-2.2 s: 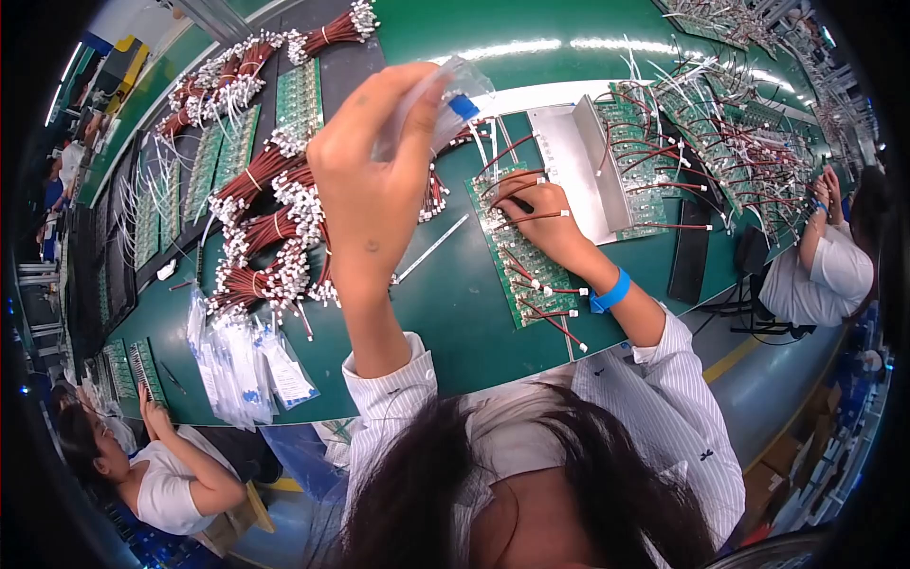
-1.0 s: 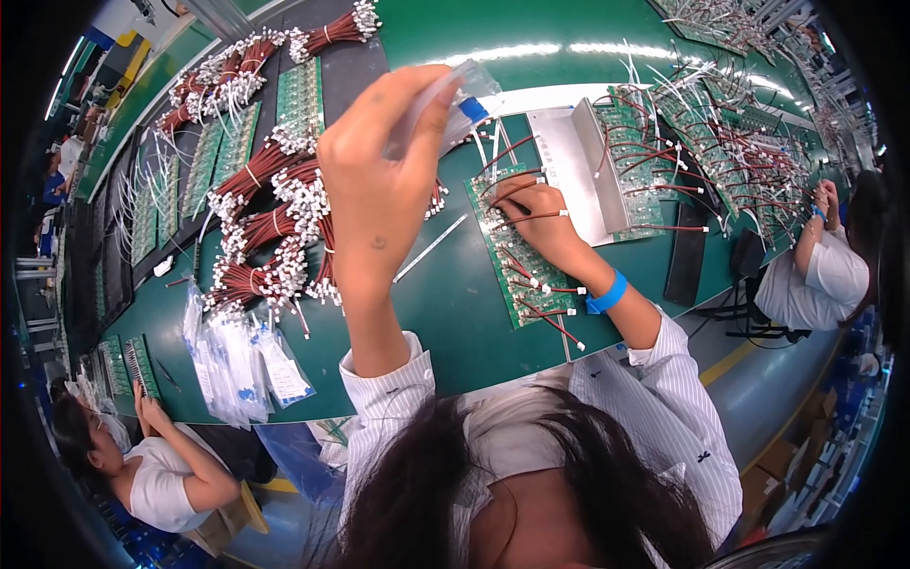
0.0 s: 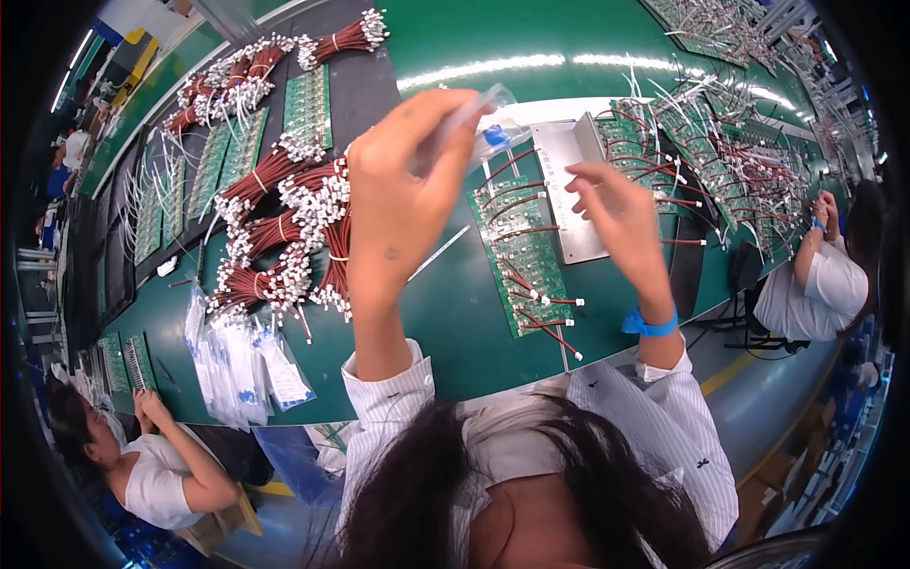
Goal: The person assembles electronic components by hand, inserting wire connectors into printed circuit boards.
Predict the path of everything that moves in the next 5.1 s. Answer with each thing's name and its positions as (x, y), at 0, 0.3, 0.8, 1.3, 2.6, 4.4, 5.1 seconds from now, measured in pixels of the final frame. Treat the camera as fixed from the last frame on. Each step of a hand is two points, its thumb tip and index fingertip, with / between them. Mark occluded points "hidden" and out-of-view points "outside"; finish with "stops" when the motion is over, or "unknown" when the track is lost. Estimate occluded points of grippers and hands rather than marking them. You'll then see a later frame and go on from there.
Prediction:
clear plastic bag of blue-tipped ribbon cables: (466, 128) (504, 138) (522, 154) (511, 162) (485, 145) (507, 154) (493, 150)
white ribbon cable with blue tips: hidden hidden (555, 141) (570, 138) (533, 205) hidden hidden
left hand: (468, 124)/(474, 108) (498, 140)/(513, 121) (517, 155)/(519, 149) (524, 159)/(529, 149) (490, 135)/(490, 125) (513, 146)/(515, 132) (499, 144)/(505, 128)
right hand: (577, 194)/(568, 176) (587, 154)/(575, 135) (569, 152)/(572, 124) (609, 142)/(612, 126) (535, 230)/(534, 226) (512, 231)/(509, 229) (510, 232)/(509, 225)

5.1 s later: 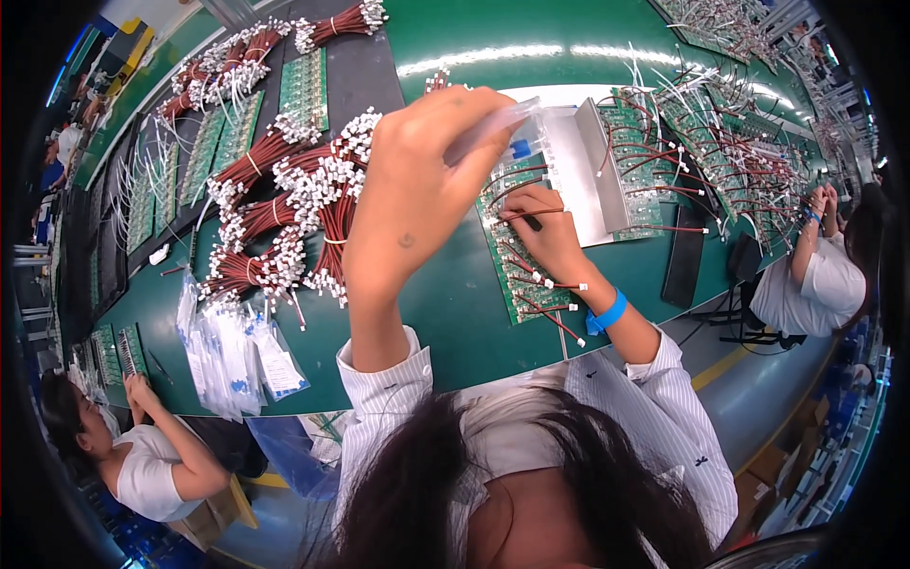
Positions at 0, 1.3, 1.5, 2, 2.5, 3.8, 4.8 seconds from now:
clear plastic bag of blue-tipped ribbon cables: (493, 131) (529, 144) (524, 137) (520, 133) (529, 133) (512, 128) (516, 129)
white ribbon cable with blue tips: hidden hidden (553, 129) (563, 161) hidden (575, 197) hidden
left hand: (500, 124)/(506, 109) (530, 154)/(537, 136) (526, 147)/(529, 128) (513, 147)/(527, 107) (516, 148)/(538, 110) (503, 136)/(521, 101) (511, 140)/(524, 105)
right hand: (506, 218)/(506, 211) (553, 151)/(557, 136) (575, 141)/(578, 127) (574, 184)/(569, 162) (640, 121)/(576, 153) (551, 219)/(549, 209) (520, 228)/(521, 219)

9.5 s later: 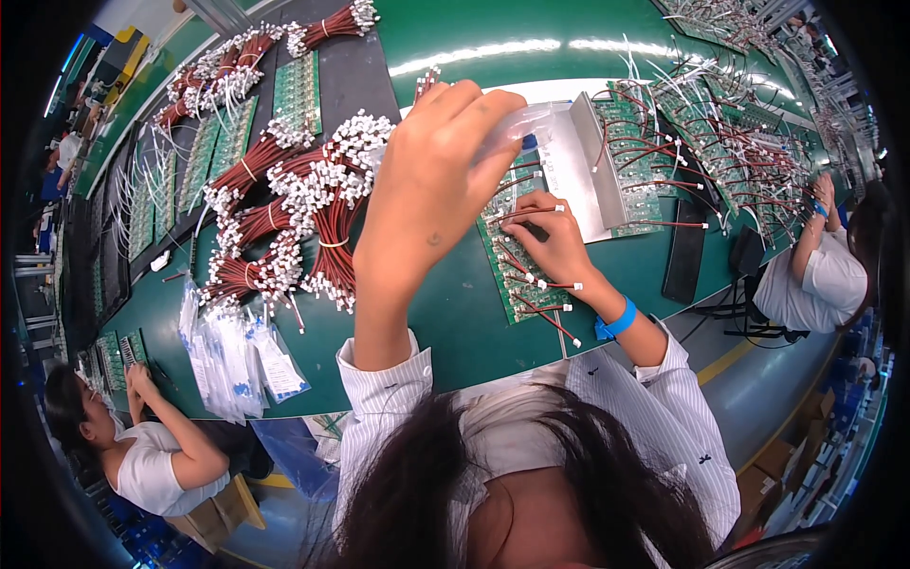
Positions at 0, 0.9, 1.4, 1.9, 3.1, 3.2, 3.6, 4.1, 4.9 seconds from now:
clear plastic bag of blue-tipped ribbon cables: (509, 131) (508, 132) (511, 133) (476, 123) (403, 105) (407, 103) (426, 115) (466, 136) (458, 158)
green circuit board panel with red wires: (519, 245) (519, 245) (519, 245) (519, 245) (514, 231) (511, 229) (517, 221) stops
left hand: (503, 135)/(510, 106) (506, 140)/(509, 107) (504, 137)/(511, 107) (480, 134)/(481, 99) (409, 93)/(400, 80) (418, 92)/(409, 79) (433, 99)/(446, 73) (463, 143)/(484, 92) (433, 174)/(479, 102)
right hand: (510, 228)/(509, 221) (508, 230)/(506, 224) (506, 230)/(504, 223) (508, 233)/(507, 225) (504, 316)/(542, 259) (504, 313)/(541, 256) (583, 258)/(572, 216) (541, 142)/(517, 125) (525, 148)/(511, 117)

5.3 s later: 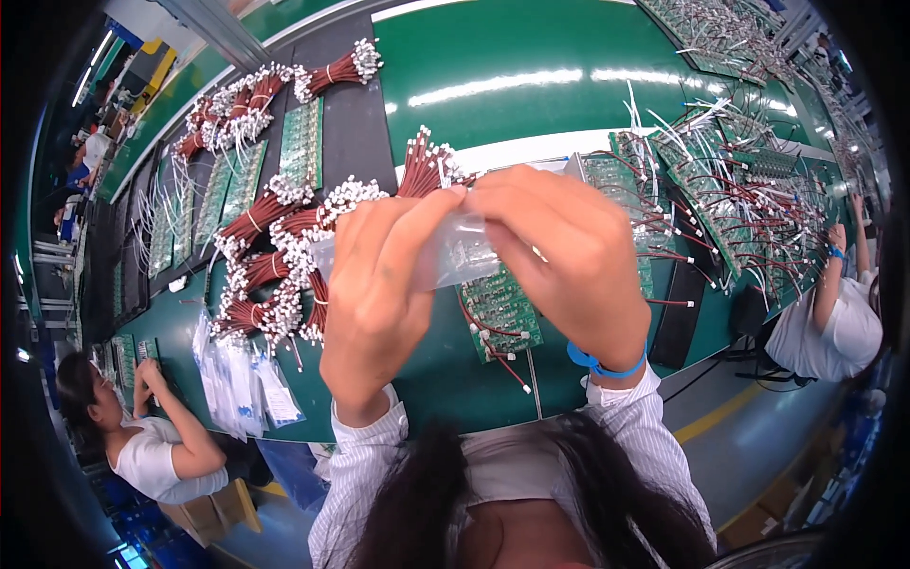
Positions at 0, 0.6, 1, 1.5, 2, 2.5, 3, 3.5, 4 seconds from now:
clear plastic bag of blue-tipped ribbon cables: (449, 252) (467, 254) (479, 276) (463, 285) (452, 280) (451, 290) (450, 280) (448, 277) (443, 273)
white ribbon cable with blue tips: hidden hidden hidden (502, 237) (492, 234) (500, 245) (489, 226) (486, 226) (472, 226)
left hand: (424, 249)/(457, 186) (434, 266)/(467, 204) (447, 284)/(480, 222) (453, 278)/(458, 235) (455, 266)/(454, 237) (442, 268)/(451, 243) (445, 267)/(452, 236) (435, 268)/(447, 234) (434, 269)/(440, 228)
right hand: (487, 233)/(482, 208) (501, 243)/(485, 204) (506, 251)/(497, 224) (530, 246)/(523, 217) (522, 234)/(513, 207) (512, 255)/(502, 225) (504, 227)/(502, 204) (508, 223)/(509, 209) (501, 227)/(501, 212)

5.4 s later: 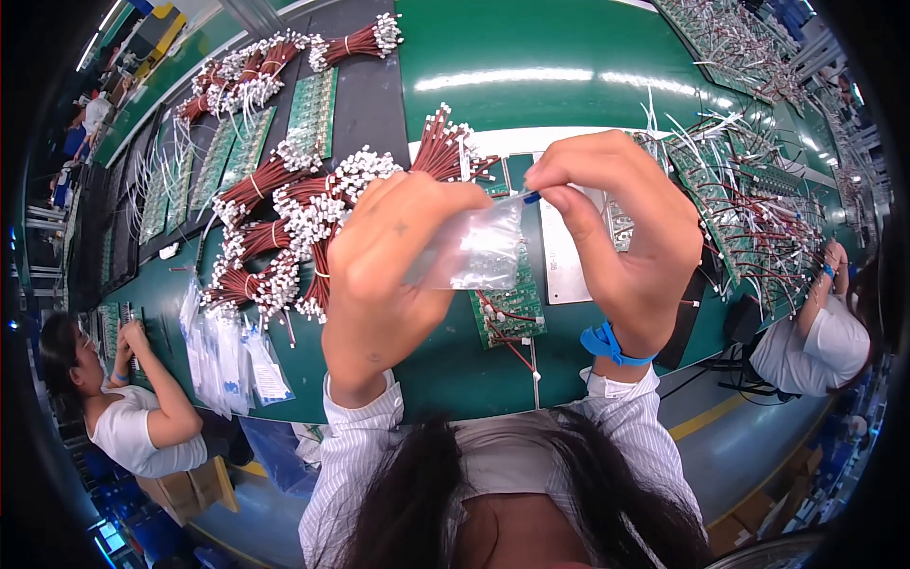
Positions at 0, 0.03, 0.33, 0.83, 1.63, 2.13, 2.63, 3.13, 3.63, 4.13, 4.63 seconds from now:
clear plastic bag of blue-tipped ribbon cables: (468, 248) (468, 248) (467, 247) (459, 287) (450, 260) (438, 245) (353, 232) (380, 232) (320, 223) (370, 392) (369, 402)
white ribbon cable with blue tips: (523, 199) (524, 199) (524, 196) (554, 235) (583, 198) (613, 180) (563, 219) (482, 150) (514, 158) (638, 254) (539, 258)
left hand: (459, 241)/(472, 203) (460, 241)/(473, 203) (459, 236)/(471, 198) (474, 263)/(482, 240) (465, 242)/(470, 219) (462, 231)/(462, 202) (444, 234)/(468, 229) (473, 225)/(488, 241) (355, 179)/(434, 132) (207, 451)/(227, 466) (237, 543)/(247, 495)
right hand: (542, 189)/(549, 173) (542, 188)/(548, 172) (553, 183)/(553, 169) (577, 236)/(573, 189) (606, 179)/(600, 170) (674, 165)/(650, 154) (619, 186)/(602, 176) (523, 230)/(530, 200) (519, 276)/(530, 254) (583, 305)/(591, 299) (523, 282)/(528, 276)

